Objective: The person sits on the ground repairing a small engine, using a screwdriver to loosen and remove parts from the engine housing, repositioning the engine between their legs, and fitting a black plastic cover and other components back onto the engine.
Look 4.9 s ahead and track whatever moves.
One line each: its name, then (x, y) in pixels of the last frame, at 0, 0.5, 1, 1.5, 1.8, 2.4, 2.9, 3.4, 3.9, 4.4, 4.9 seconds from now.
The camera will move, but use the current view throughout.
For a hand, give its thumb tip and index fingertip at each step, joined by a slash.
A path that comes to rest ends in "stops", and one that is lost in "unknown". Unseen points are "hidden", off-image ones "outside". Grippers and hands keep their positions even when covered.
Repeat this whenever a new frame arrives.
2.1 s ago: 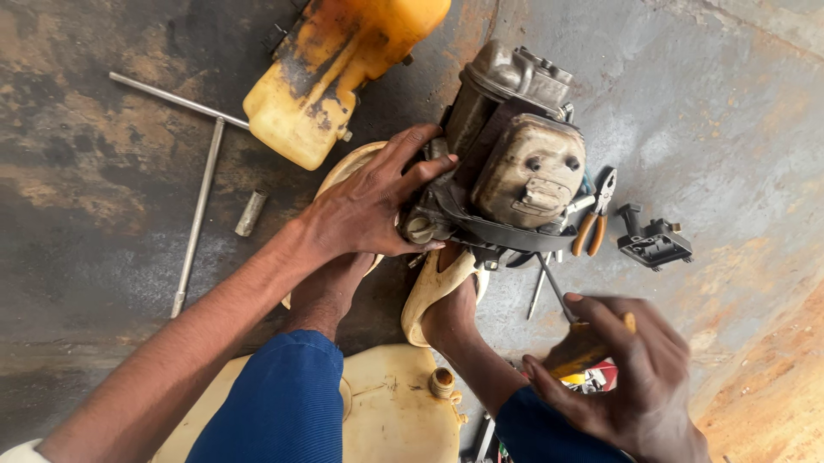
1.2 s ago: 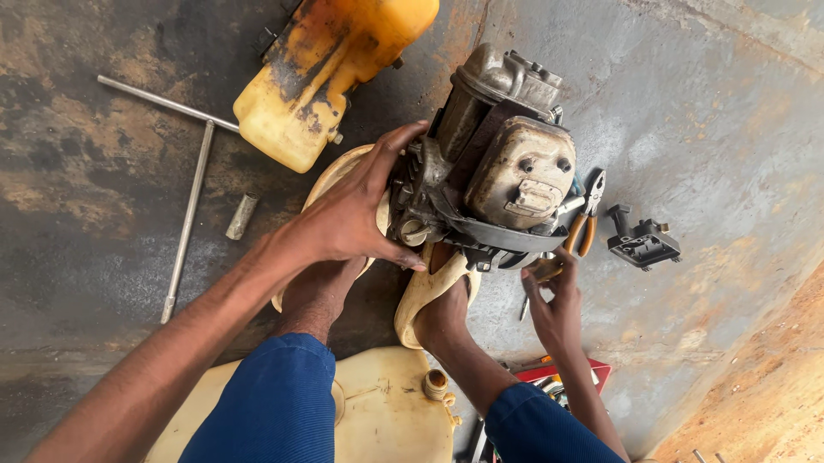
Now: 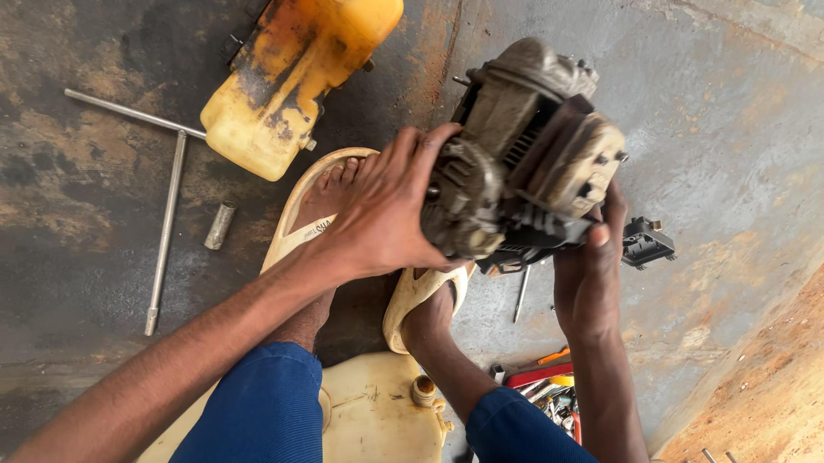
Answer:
small grey metal engine: (521, 157) (556, 156) (524, 134) (487, 109) (499, 106) (511, 102) (507, 83) (516, 85) (482, 90) (495, 113) (488, 145)
left hand: (465, 273)/(449, 121) (476, 264)/(501, 126) (470, 256)/(459, 117) (455, 229)/(444, 76) (465, 229)/(458, 86) (429, 178)/(396, 114) (459, 170)/(451, 144) (468, 165)/(463, 137) (437, 174)/(390, 140) (460, 204)/(401, 147) (436, 233)/(388, 185)
right hand: (603, 238)/(603, 169) (664, 206)/(613, 169) (644, 155)/(595, 119) (604, 126)/(552, 113) (617, 123)/(568, 102) (623, 132)/(629, 102) (452, 198)/(541, 71) (465, 183)/(525, 53) (492, 182)/(572, 83) (501, 217)/(576, 126) (470, 252)/(556, 168)

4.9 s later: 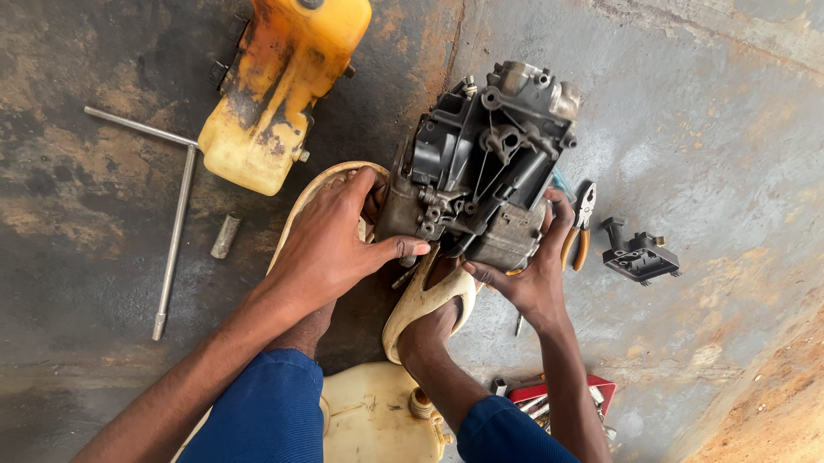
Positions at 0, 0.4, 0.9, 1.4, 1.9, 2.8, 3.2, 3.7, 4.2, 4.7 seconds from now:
small grey metal engine: (479, 165) (485, 181) (486, 190) (483, 189) (493, 174) stops
left hand: (426, 252)/(379, 204) (429, 267)/(391, 211) (423, 280)/(391, 220) (421, 281)/(397, 229) (433, 247)/(418, 215) (443, 207)/(423, 194) (438, 206)/(418, 191) (437, 210)/(409, 198) (443, 210)/(389, 152) (457, 214)/(416, 140)
right hand: (462, 270)/(549, 188) (462, 277)/(548, 202) (468, 281)/(549, 206) (470, 281)/(541, 207) (483, 281)/(560, 186) (500, 252)/(567, 174) (497, 253)/(567, 173) (498, 255)/(566, 178) (510, 265)/(533, 241) (494, 292)/(504, 250)

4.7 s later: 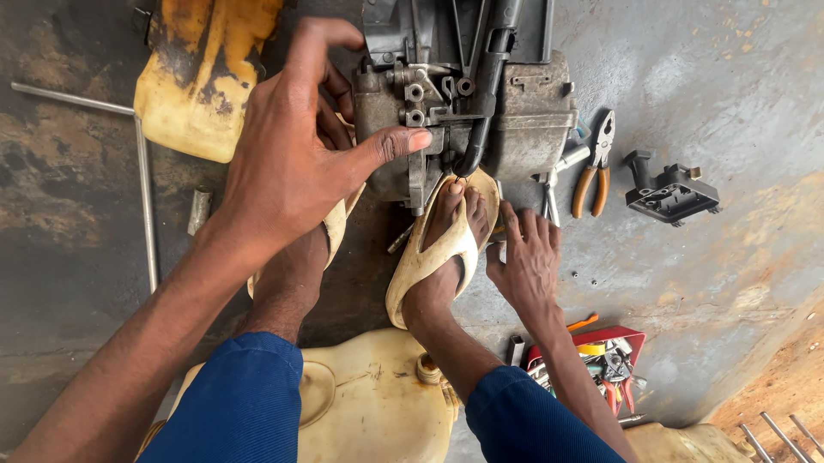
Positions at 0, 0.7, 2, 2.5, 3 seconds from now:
small grey metal engine: (460, 85) (473, 88) (484, 91) (515, 94) (518, 100)
yellow-handled screwdriver: (500, 237) (522, 278) (494, 246) (519, 254) (536, 257)
left hand: (420, 147)/(359, 57) (448, 101)/outside (463, 84)/(437, 9) (528, 175)/(565, 81) (607, 113)/(599, 55)
right hand: (497, 242)/(506, 194) (508, 259)/(521, 221) (492, 224)/(503, 190) (495, 220)/(504, 188) (521, 214)/(496, 222)

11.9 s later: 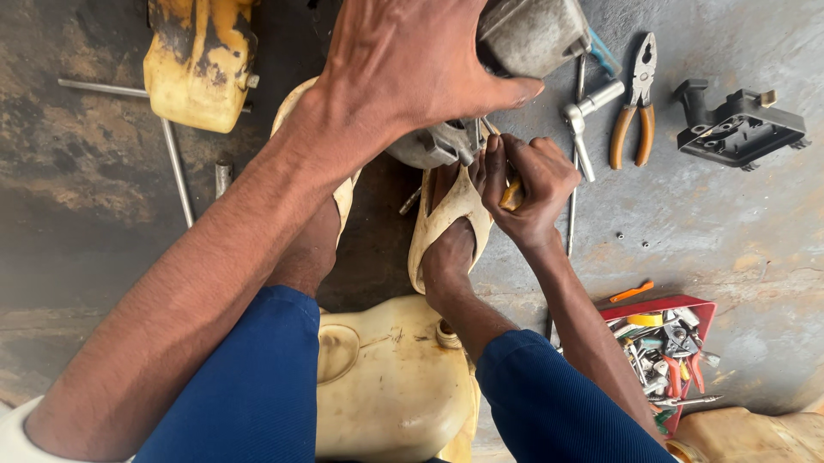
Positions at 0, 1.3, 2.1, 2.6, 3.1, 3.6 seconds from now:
yellow-handled screwdriver: (507, 177) (521, 222) (565, 115) (582, 116) (589, 105) (606, 101)
right hand: (494, 145)/(494, 145) (493, 183)/(508, 169) (562, 94)/(559, 80) (579, 76)/(582, 66) (599, 40)/(580, 58) (622, 13)/(591, 53)

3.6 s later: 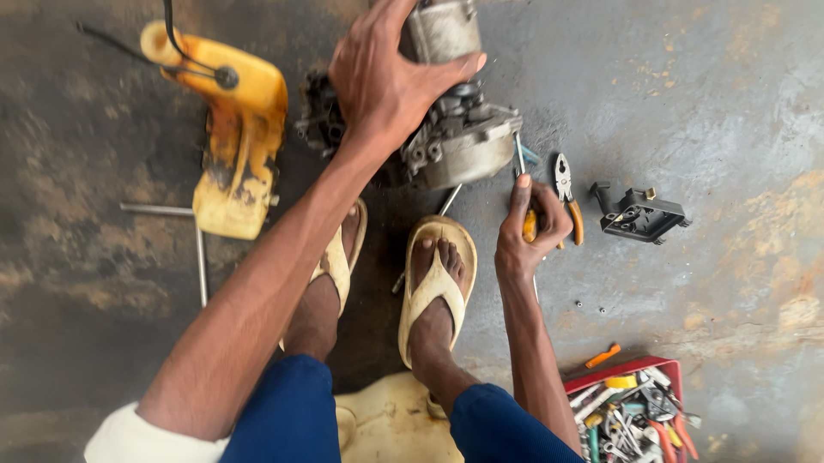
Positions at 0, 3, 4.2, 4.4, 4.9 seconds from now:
small grey metal engine: (425, 103) hidden (359, 163) stops
yellow-handled screwdriver: (528, 208) (426, 255) (443, 258) (431, 258) (430, 257)
right hand: (525, 157)/(514, 179) (412, 240)/(416, 242) (429, 237)/(416, 207) (416, 240)/(402, 210) (421, 240)/(399, 207)

